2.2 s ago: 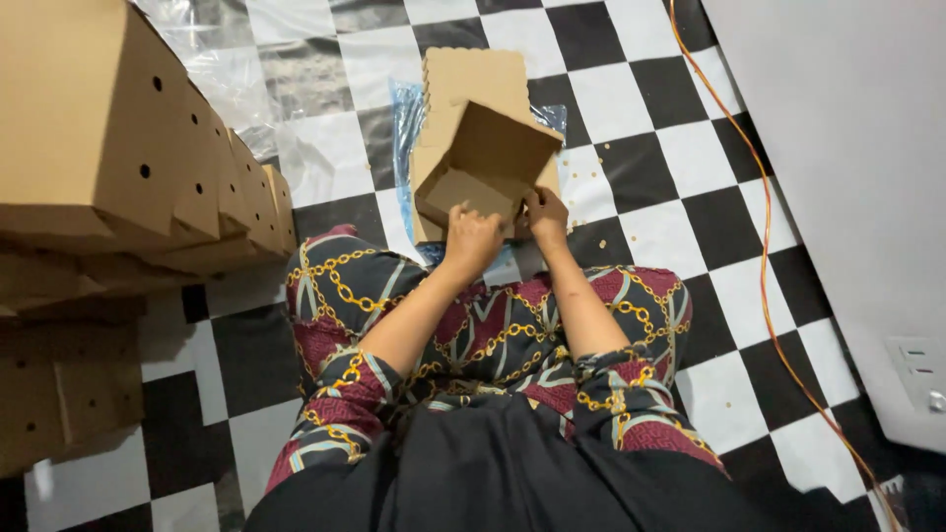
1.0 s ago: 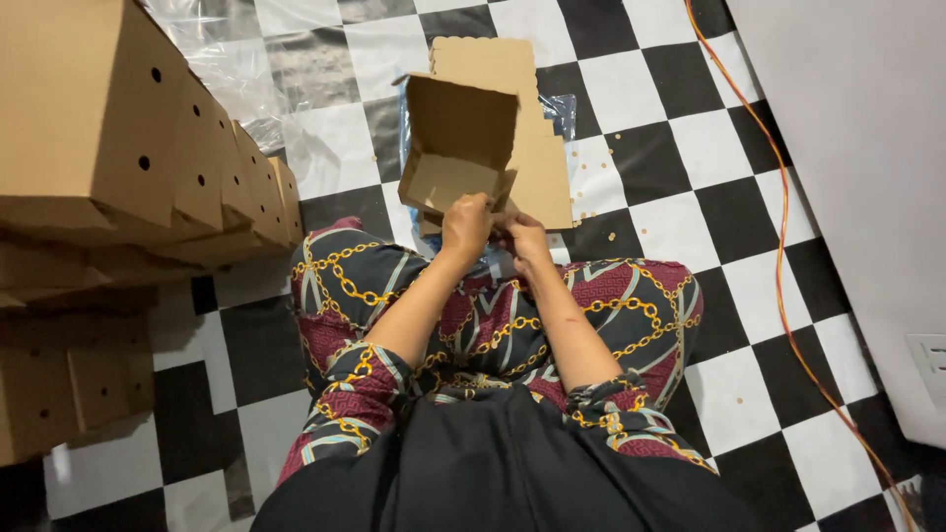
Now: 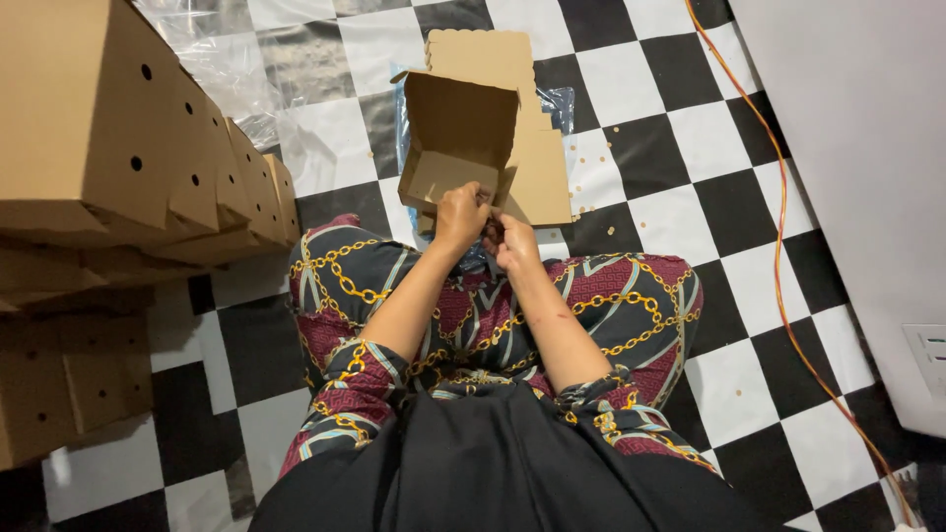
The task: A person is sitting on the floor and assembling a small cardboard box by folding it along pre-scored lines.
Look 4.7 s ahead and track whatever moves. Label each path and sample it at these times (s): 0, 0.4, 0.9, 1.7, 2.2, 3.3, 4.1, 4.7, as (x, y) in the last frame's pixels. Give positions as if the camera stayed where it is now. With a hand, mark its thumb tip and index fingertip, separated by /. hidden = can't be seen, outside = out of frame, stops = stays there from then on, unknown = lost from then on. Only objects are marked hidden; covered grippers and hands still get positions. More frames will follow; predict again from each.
small brown cardboard box with scalloped lid: (458, 149) (461, 152) (455, 149) (458, 149) (467, 153) (475, 155) (480, 144) (476, 151)
left hand: (483, 206)/(483, 196) (480, 202)/(484, 189) (479, 203)/(487, 187) (480, 204)/(485, 183) (483, 211)/(488, 186) (482, 219)/(487, 212) (476, 218)/(478, 217) (495, 208)/(477, 207)
right hand: (493, 208)/(491, 215) (491, 207)/(491, 213) (489, 209)/(486, 210) (482, 214)/(487, 216) (488, 227)/(493, 224) (485, 216)/(489, 215) (496, 216)/(496, 204) (509, 208)/(509, 205)

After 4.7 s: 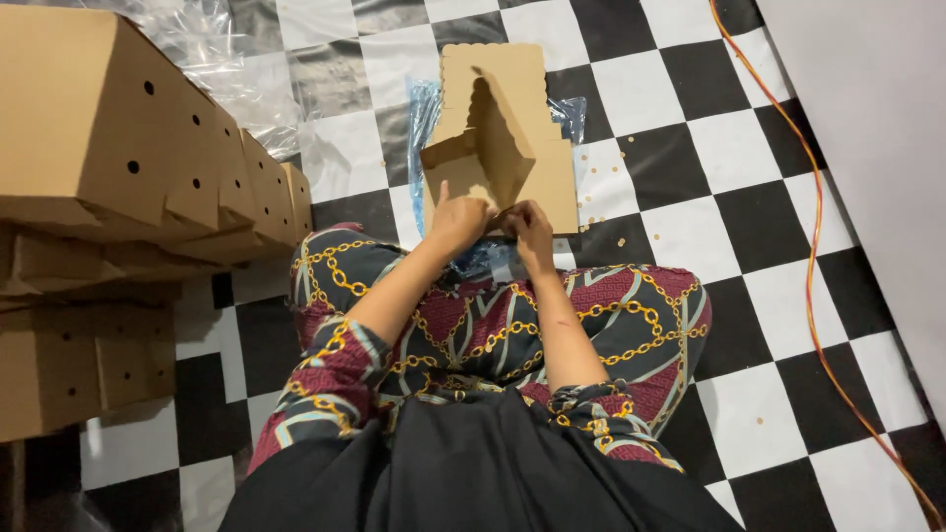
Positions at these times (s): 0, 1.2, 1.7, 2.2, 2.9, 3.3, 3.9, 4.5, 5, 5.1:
small brown cardboard box with scalloped lid: (479, 160) (450, 193) (447, 193) (450, 200) (454, 199) (448, 194) (448, 189) (483, 168) (453, 166) (451, 169)
left hand: (498, 215)/(482, 214) (498, 213)/(473, 216) (503, 211)/(478, 213) (484, 225)/(472, 230) (489, 232)/(480, 228) (501, 226)/(492, 227) (503, 229)/(487, 225) (511, 197)/(506, 180) (486, 168)/(476, 172) (486, 172)/(476, 175)
right hand: (511, 215)/(511, 212) (496, 210)/(512, 209) (495, 207)/(512, 204) (496, 212)/(506, 208) (497, 217)/(515, 205) (490, 216)/(498, 200) (505, 218)/(500, 217) (505, 194)/(530, 180) (510, 191)/(511, 177) (505, 181)/(509, 179)

